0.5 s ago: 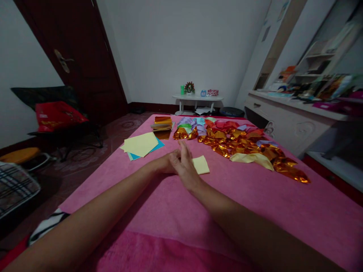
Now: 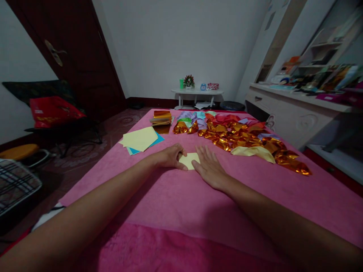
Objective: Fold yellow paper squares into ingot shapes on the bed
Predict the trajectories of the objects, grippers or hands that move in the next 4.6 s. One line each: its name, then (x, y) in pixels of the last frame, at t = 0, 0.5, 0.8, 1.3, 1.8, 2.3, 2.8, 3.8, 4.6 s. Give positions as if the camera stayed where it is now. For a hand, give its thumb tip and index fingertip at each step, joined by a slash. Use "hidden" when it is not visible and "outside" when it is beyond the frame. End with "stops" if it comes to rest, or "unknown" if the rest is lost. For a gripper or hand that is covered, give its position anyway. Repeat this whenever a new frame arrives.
yellow paper sheet: (191, 161) (189, 161) (184, 159) (196, 160) (192, 151) (194, 149) (194, 148) (195, 149) (196, 151)
left hand: (186, 170)/(185, 155) (234, 159)/(222, 145) (216, 158)/(208, 145) (199, 163)/(193, 142) (188, 147)/(186, 142) (187, 149)/(185, 141) (187, 148)/(184, 141) (187, 149)/(185, 142) (189, 150)/(190, 143)

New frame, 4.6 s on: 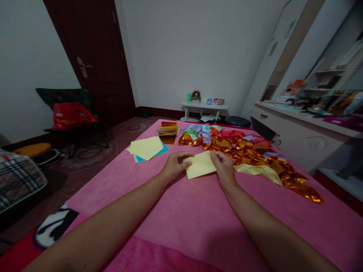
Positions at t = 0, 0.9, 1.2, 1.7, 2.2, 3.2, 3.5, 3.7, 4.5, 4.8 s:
left hand: (193, 163)/(194, 156) (192, 162)/(193, 156) (192, 161)/(192, 153) (190, 157)/(188, 150) (186, 153)/(184, 148) (188, 153)/(189, 157) (189, 156)/(189, 158) (189, 157)/(189, 157) (189, 156)/(186, 159) (189, 155)/(188, 162)
right hand: (211, 153)/(209, 157) (211, 155)/(208, 156) (212, 154)/(207, 156) (211, 154)/(210, 155) (206, 158)/(206, 157) (208, 157)/(208, 156) (208, 157)/(210, 149) (208, 157)/(208, 150) (207, 157)/(207, 162) (209, 156)/(207, 158)

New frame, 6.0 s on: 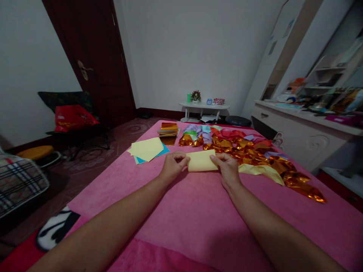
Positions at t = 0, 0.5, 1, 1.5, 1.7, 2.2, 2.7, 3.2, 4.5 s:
yellow paper sheet: (202, 161) (202, 161) (202, 162) (200, 164) (197, 168) (200, 170) (199, 170) (197, 169) (202, 157)
left hand: (189, 159)/(190, 163) (190, 158)/(188, 160) (190, 158)/(188, 160) (187, 159)/(183, 159) (184, 164)/(186, 161) (192, 166)/(194, 166) (197, 169)/(193, 166) (192, 170)/(190, 167) (196, 154)/(195, 157)
right hand: (212, 156)/(215, 159) (212, 156)/(216, 158) (212, 156)/(216, 158) (210, 157)/(215, 158) (206, 161)/(211, 161) (206, 164)/(208, 162) (205, 165)/(207, 163) (205, 163)/(208, 162) (208, 154)/(211, 165)

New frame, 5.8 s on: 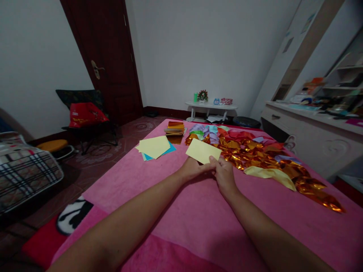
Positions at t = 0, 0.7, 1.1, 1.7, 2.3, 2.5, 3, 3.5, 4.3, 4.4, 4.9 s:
yellow paper sheet: (203, 152) (207, 149) (212, 150) (205, 148) (213, 148) (210, 149) (208, 151) (206, 150) (203, 147) (204, 147) (206, 149)
left hand: (216, 164)/(214, 158) (199, 147)/(195, 160) (204, 150)/(198, 162) (199, 149)/(193, 160) (192, 145)/(193, 150) (199, 152)/(196, 145) (197, 154)/(195, 142) (197, 154)/(194, 142) (194, 151)/(190, 142) (195, 152)/(191, 142) (197, 153)/(194, 143)
right hand: (211, 157)/(210, 165) (214, 154)/(214, 162) (219, 152)/(219, 164) (215, 155)/(220, 148) (224, 155)/(226, 152) (221, 155)/(223, 152) (221, 156)/(224, 146) (219, 156)/(223, 145) (215, 156)/(214, 151) (214, 156)/(214, 151) (219, 152)/(215, 154)

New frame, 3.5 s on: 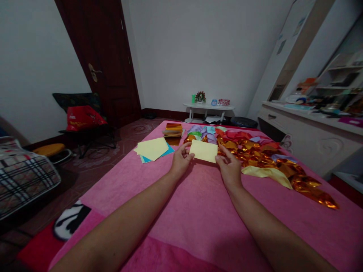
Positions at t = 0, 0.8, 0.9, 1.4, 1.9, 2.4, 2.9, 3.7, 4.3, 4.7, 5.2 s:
right hand: (217, 156)/(221, 145) (212, 156)/(212, 152) (211, 156)/(211, 152) (216, 153)/(212, 155) (219, 152)/(213, 154) (220, 151)/(213, 155) (216, 153)/(212, 155) (222, 151)/(216, 151) (222, 150)/(215, 151) (221, 152)/(214, 153) (215, 155)/(213, 157)

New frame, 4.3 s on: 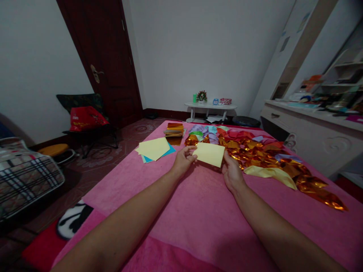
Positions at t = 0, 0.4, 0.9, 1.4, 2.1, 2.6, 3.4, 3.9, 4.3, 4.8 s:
yellow paper sheet: (209, 154) (207, 153) (207, 153) (206, 153) (206, 153) (204, 154) (202, 170) (204, 170) (204, 167) (202, 165)
left hand: (199, 156)/(197, 148) (198, 155)/(195, 146) (198, 155)/(196, 145) (198, 155)/(198, 155) (196, 156)/(197, 156) (196, 155)/(195, 151) (190, 169)/(194, 164) (191, 188)/(203, 180) (197, 175)/(200, 177) (194, 169)/(190, 177)
right hand: (224, 150)/(217, 151) (223, 151)/(216, 153) (217, 155)/(215, 157) (217, 154)/(215, 157) (217, 157)/(218, 154) (215, 162)/(213, 158) (217, 179)/(207, 178) (217, 179)/(208, 176) (214, 178)/(208, 174) (213, 171)/(216, 178)

